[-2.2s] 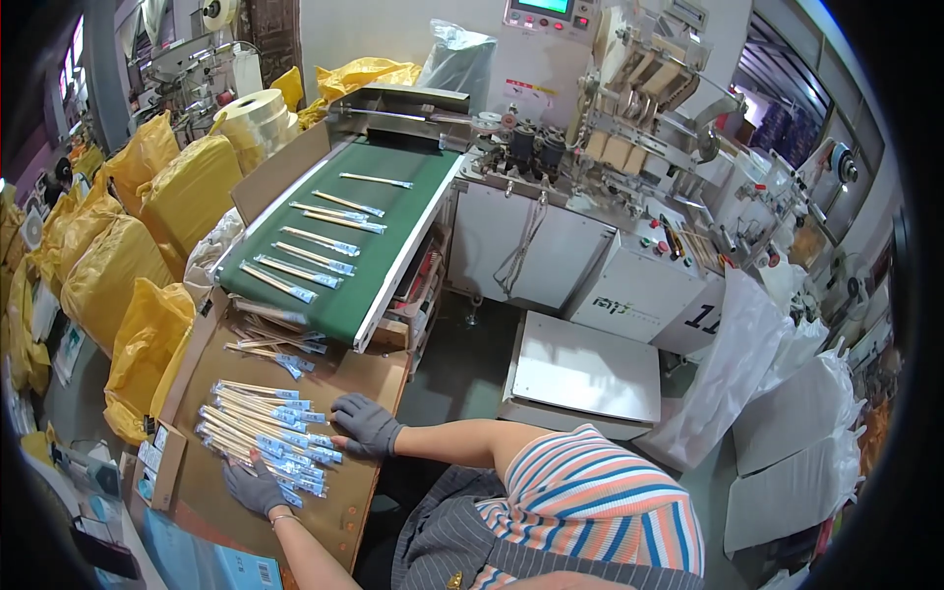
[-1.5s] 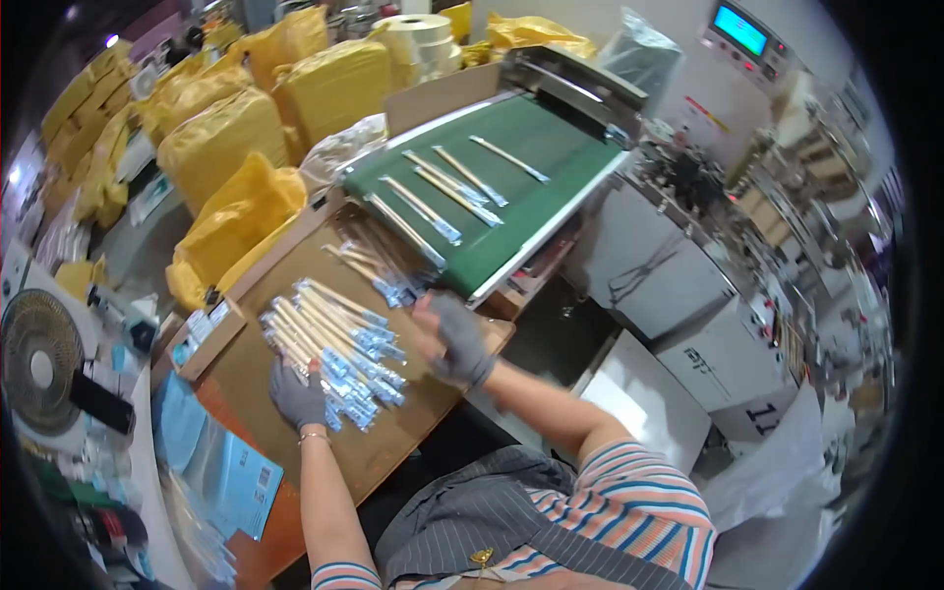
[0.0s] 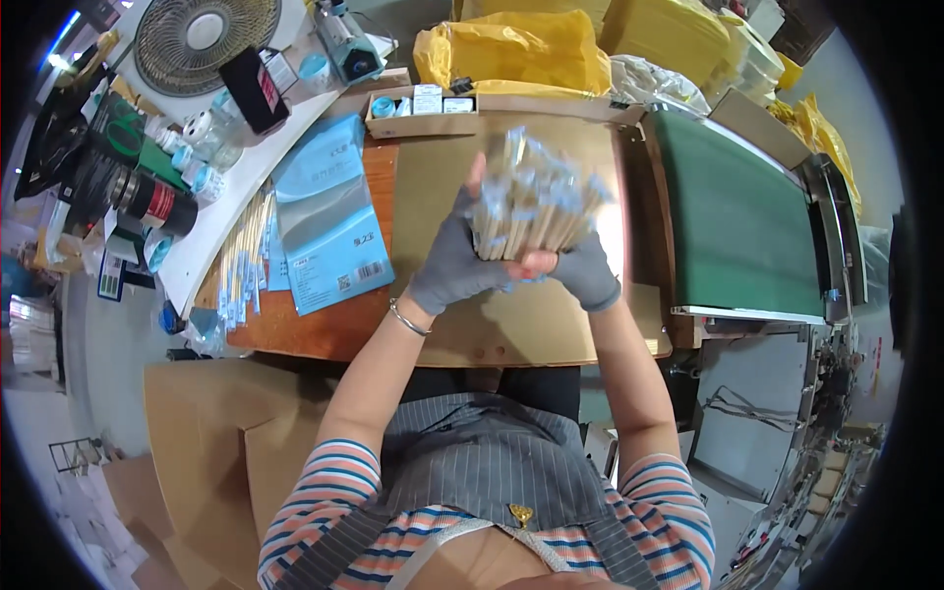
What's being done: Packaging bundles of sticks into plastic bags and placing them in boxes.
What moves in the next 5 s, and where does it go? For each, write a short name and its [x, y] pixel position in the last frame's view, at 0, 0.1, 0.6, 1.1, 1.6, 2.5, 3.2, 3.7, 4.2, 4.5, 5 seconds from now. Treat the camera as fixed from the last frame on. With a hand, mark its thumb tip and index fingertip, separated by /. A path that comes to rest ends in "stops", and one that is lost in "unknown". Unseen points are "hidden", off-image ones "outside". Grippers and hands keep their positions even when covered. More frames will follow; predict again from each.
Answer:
bundle of wrapped chopsticks: [534, 204] [516, 238] [498, 421] [494, 425] [505, 423] [503, 407] [485, 404] [513, 321] [508, 304] [500, 286] [472, 372]
blue and clear plastic bag: [327, 215] [327, 215] [327, 215] [327, 215] [333, 224] [454, 243] [460, 354] [532, 300] [516, 259] [513, 249] [473, 380]
left hand: [526, 265]/[500, 177] [516, 286]/[497, 195] [470, 370]/[482, 360] [332, 274]/[322, 279] [321, 248]/[312, 256] [474, 330]/[470, 331] [479, 441]/[477, 433] [400, 248]/[418, 286] [462, 298]/[436, 273] [432, 263]/[428, 274] [443, 374]/[493, 356]
right hand: [530, 253]/[549, 169] [518, 285]/[547, 179] [482, 350]/[472, 353] [482, 343]/[478, 356] [500, 338]/[496, 351] [495, 332]/[475, 323] [531, 420]/[539, 413] [630, 269]/[633, 264] [619, 191]/[614, 188] [628, 224]/[623, 208] [473, 504]/[453, 491]

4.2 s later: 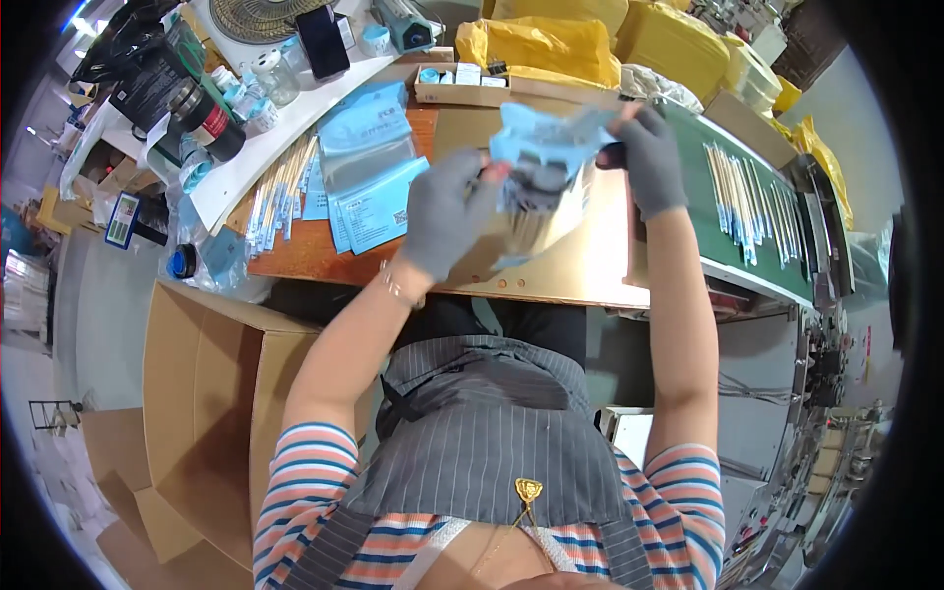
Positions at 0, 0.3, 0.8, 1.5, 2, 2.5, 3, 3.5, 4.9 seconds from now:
bundle of wrapped chopsticks: [540, 199] [532, 192] [504, 250] [270, 417] hidden hidden hidden hidden hidden
blue and clear plastic bag: [543, 177] [540, 174] [497, 258] [253, 414] hidden hidden hidden hidden hidden
bundle of wrapped chopsticks: hidden hidden hidden hidden hidden [593, 182] [593, 182] [558, 177] [555, 182]
left hand: [508, 181]/[485, 168] [483, 161]/[474, 180] [489, 243]/[527, 243] [242, 405]/[254, 402] [256, 376]/[263, 370] [411, 197]/[417, 189] [499, 179]/[487, 161] [502, 188]/[489, 170] unknown
right hand: [620, 119]/[617, 119] [628, 149]/[624, 140] [517, 366]/[499, 348] [495, 281]/[489, 272] [520, 294]/[514, 281] [521, 273]/[526, 257] [488, 272]/[501, 249] [586, 171]/[603, 172] [575, 262]/[596, 251]

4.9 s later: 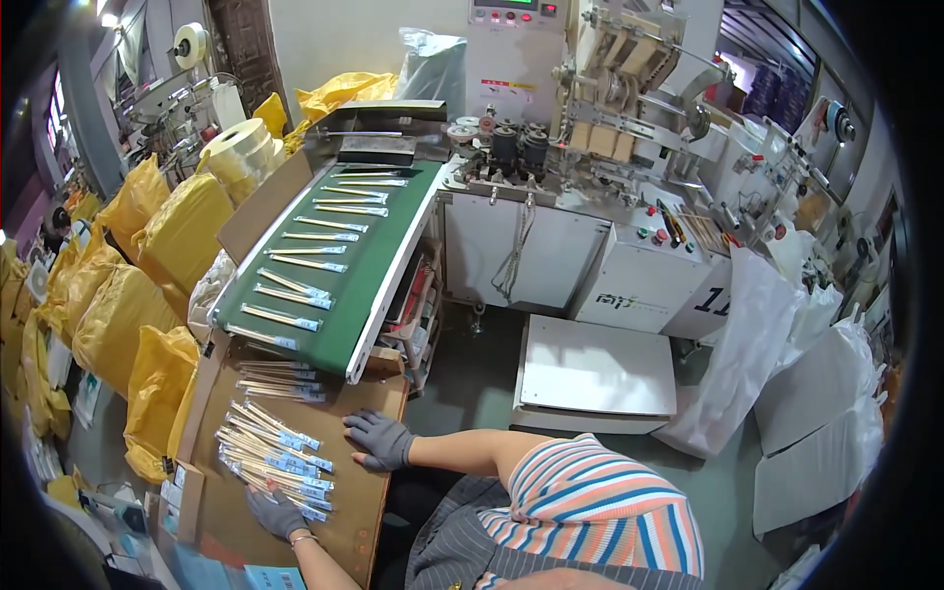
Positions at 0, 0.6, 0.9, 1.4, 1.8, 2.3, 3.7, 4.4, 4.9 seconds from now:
bundle of wrapped chopsticks: [276, 457] [276, 457] [276, 457] [276, 457] [276, 457] [276, 457] [281, 451] [281, 470] [262, 498]
right hand: [357, 456]/[349, 432] [356, 455]/[348, 431] [359, 455]/[351, 430] [361, 453]/[352, 428] [362, 453]/[354, 430] [356, 436]/[339, 421] [252, 377]/[276, 360] [259, 467]/[267, 458] [278, 519]/[231, 476]

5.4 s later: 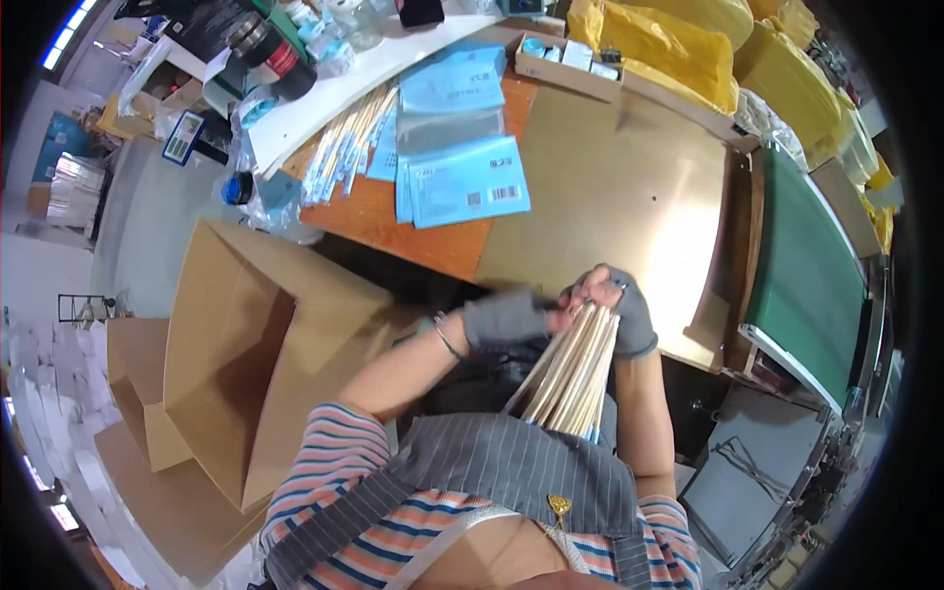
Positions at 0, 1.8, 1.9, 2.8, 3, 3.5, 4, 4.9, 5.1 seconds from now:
bundle of wrapped chopsticks: [572, 372] [614, 275] [625, 252] [711, 310] [655, 317] [341, 248] [257, 373] hidden hidden
blue and clear plastic bag: [457, 136] [607, 253] [617, 229] [708, 260] [652, 284] [398, 225] [267, 371] hidden hidden
blue and clear plastic bag: hidden [652, 175] [658, 163] [588, 260] [552, 179] [517, 206] [517, 206] [537, 195] [531, 205]
loose pile of wrapped chopsticks: hidden hidden hidden hidden hidden hidden hidden [743, 239] [707, 212]
left hand: [560, 316]/[566, 298] [605, 209]/[574, 206] [611, 191]/[578, 183] [568, 317]/[575, 309] [559, 234]/[556, 222] [303, 289]/[338, 272] [250, 350]/[264, 356] [518, 180]/[506, 142] [501, 150]/[483, 138]
right hand: [597, 289]/[585, 291] [705, 288]/[715, 277] [710, 266]/[717, 256] [826, 256]/[824, 235] [779, 260]/[776, 238] [370, 442]/[321, 414] [528, 309]/[520, 271] [646, 249]/[651, 228] [676, 219]/[707, 209]

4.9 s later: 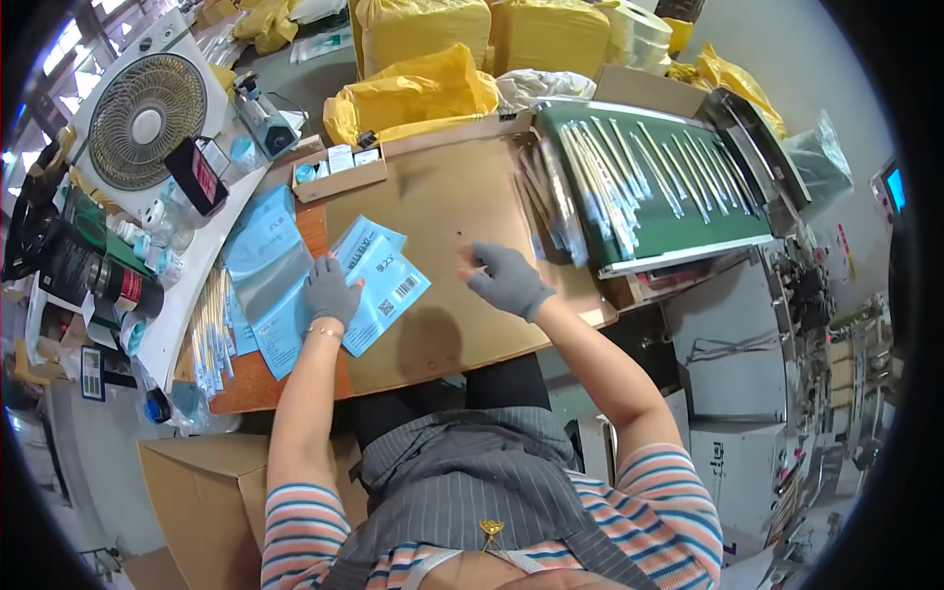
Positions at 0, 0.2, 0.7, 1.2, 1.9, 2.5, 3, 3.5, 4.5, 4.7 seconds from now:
blue and clear plastic bag: [373, 283] [376, 293] [292, 292] [256, 304] stops
loose pile of wrapped chopsticks: [543, 204] [506, 205] [460, 225] [433, 228] [373, 273] [353, 286] stops
handful of wrapped chopsticks: hidden hidden hidden [503, 246] [437, 271] [427, 281] [450, 266] [475, 263] [469, 272] [468, 274]
left hand: [352, 281]/[328, 256] [329, 264]/[313, 262] [274, 268]/[262, 257] [464, 268]/[457, 239] [403, 314]/[396, 285] [392, 316]/[374, 283] [390, 318]/[386, 291] stops
right hand: [465, 272]/[463, 253] [488, 229]/[513, 200] [475, 235]/[486, 228] [489, 240]/[491, 235] [418, 264]/[424, 266] [408, 263]/[414, 265] [435, 253]/[452, 260] [457, 241]/[460, 249] [451, 242]/[459, 244] [446, 245]/[452, 246]

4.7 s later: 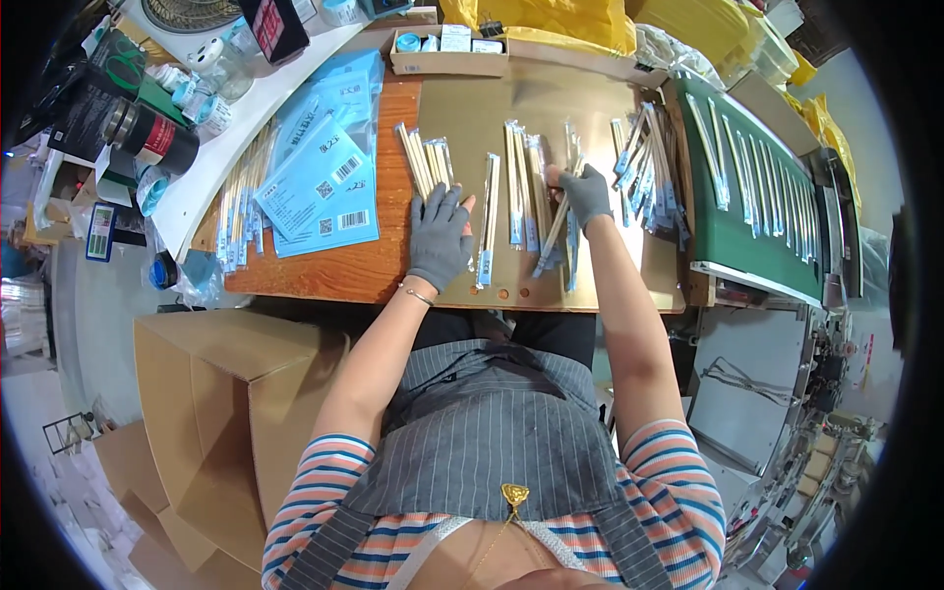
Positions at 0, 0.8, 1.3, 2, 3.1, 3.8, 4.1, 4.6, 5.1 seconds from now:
loose pile of wrapped chopsticks: [429, 178] [442, 191] [449, 196] [443, 195] [431, 202] [427, 198] [429, 197] [433, 198] [441, 192]
handful of wrapped chopsticks: [563, 209] [530, 209] hidden hidden hidden hidden hidden hidden hidden
handful of wrapped chopsticks: [639, 167] [639, 167] [639, 167] [556, 187] [526, 186] [537, 185] [533, 189] hidden hidden
handful of wrapped chopsticks: hidden hidden hidden [620, 161] [620, 161] [620, 161] [620, 161] [609, 168] [605, 184]
left hand: [465, 228]/[470, 200] [503, 241]/[503, 217] [515, 250]/[516, 221] [496, 229]/[499, 218] [507, 227]/[509, 211] [497, 227]/[492, 214] [497, 228]/[496, 210] [551, 236]/[550, 214] [532, 219]/[529, 202]
right hand: [552, 171]/[555, 174] [537, 196]/[548, 203] [575, 149]/[595, 142] [550, 177]/[550, 177] [528, 181]/[523, 167] [555, 171]/[553, 171] [552, 172]/[550, 170] [593, 154]/[626, 146] [590, 183]/[591, 188]

